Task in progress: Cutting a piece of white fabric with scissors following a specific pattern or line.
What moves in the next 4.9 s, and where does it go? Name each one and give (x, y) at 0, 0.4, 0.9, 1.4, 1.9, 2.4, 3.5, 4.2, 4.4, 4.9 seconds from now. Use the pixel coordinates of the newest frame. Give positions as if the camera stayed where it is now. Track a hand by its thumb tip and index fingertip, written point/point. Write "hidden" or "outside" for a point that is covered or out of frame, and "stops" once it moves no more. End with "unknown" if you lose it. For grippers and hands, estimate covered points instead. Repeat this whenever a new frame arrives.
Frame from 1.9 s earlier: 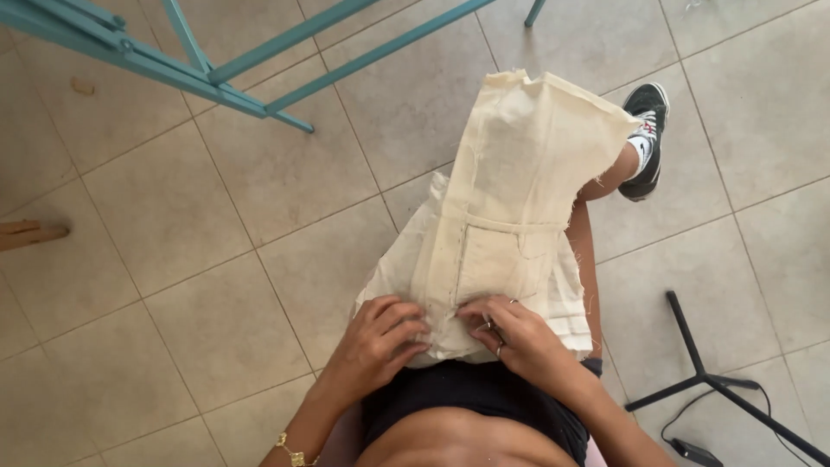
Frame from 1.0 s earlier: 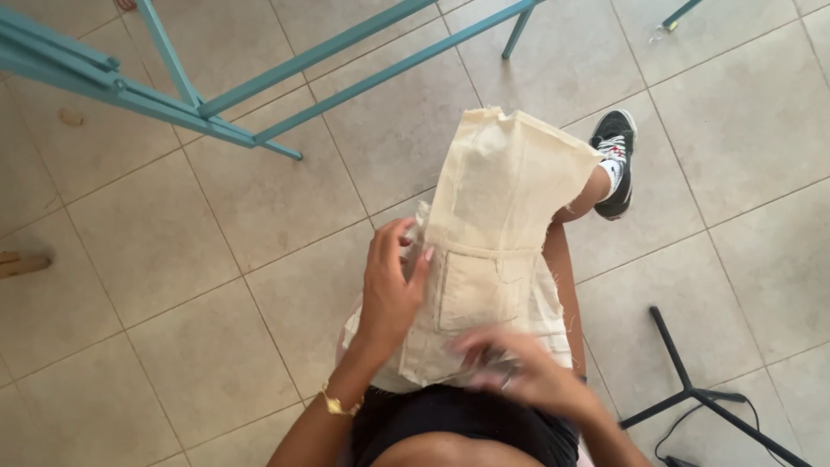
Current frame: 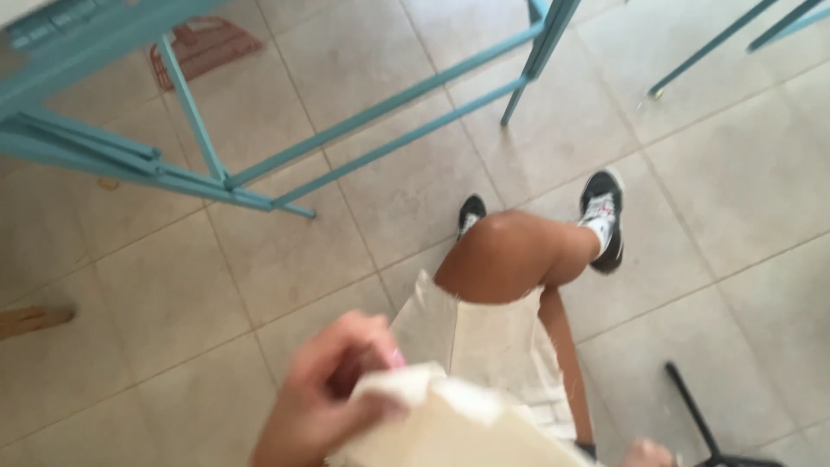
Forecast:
cream fabric piece with stitched pocket: (460, 425) (484, 369) (492, 365) (492, 357) (497, 363) (497, 354) (485, 361) (483, 362) (482, 365) (495, 367)
small metal scissors: (584, 350) (586, 405) (540, 300) (547, 293) (549, 300) (549, 297) (508, 328) (504, 327) (503, 327) (530, 311)
left hand: (405, 393)/(391, 373) (463, 287)/(460, 289) (499, 298)/(499, 276) (498, 290)/(498, 287) (506, 293)/(491, 286) (487, 284)/(493, 299) (495, 285)/(499, 295) (495, 285)/(499, 295) (491, 287)/(499, 297) (490, 299)/(496, 302)
right hand: (607, 435)/(623, 431) (555, 402)/(565, 386) (515, 292)/(518, 292) (510, 287)/(524, 272) (509, 291)/(522, 263) (509, 288)/(519, 264) (505, 344)/(478, 349) (497, 345)/(474, 348) (491, 346)/(474, 347) (497, 299)/(506, 298)

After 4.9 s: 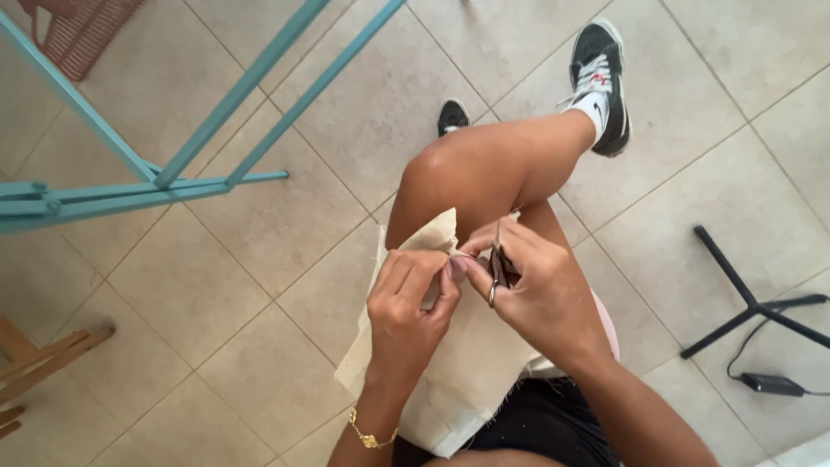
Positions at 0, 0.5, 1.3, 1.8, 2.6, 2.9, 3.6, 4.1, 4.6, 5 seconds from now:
cream fabric piece with stitched pocket: (464, 344) (451, 369) (464, 416) outside (464, 395) (463, 376) stops
small metal scissors: (497, 266) (532, 271) (559, 356) (566, 399) (591, 355) outside outside (498, 458) outside (499, 464)
left hand: (447, 262)/(454, 265) (466, 318)/(456, 288) (461, 389)/(440, 412) outside (468, 429)/(464, 423) (459, 425)/(466, 421) (456, 423)/(460, 425) (456, 420)/(463, 416) stops
right hand: (454, 261)/(465, 257) (489, 291)/(488, 288) (496, 356)/(505, 357) (502, 422)/(491, 391) (517, 401)/(528, 327) outside outside outside/(463, 464) outside outside

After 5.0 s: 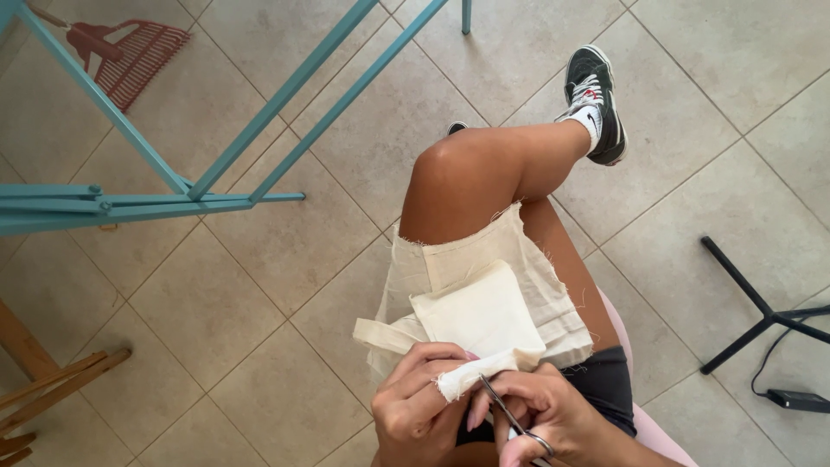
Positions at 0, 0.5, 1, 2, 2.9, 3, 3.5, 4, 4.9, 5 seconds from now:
right hand: (492, 465)/(478, 426) (519, 466)/(482, 433) (507, 466)/(482, 430) outside/(487, 440) outside/(490, 444) (526, 466)/(493, 442) outside/(494, 448) outside/(494, 446) outside/(499, 442) outside/(501, 441)

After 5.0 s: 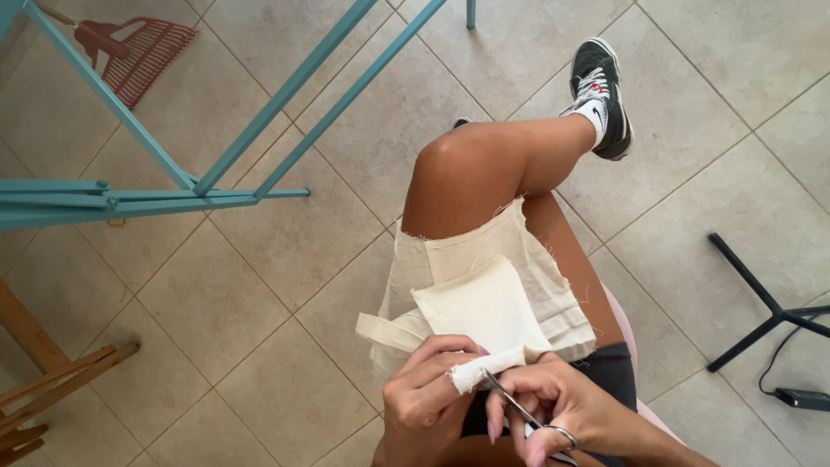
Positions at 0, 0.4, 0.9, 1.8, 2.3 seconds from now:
cream fabric piece with stitched pocket: (479, 320) (482, 326) (474, 327) (476, 334) (476, 380)
small metal scissors: (525, 413) (576, 383) (534, 373) (570, 367) (562, 442)
left hand: (477, 365)/(490, 362) (485, 368)/(489, 366) (486, 371)/(486, 370) (485, 374)/(480, 369) (460, 411)/(456, 403)
right hand: outside/(502, 436) (531, 415)/(543, 387) (485, 368)/(482, 356) (510, 358)/(506, 333) outside/(540, 436)

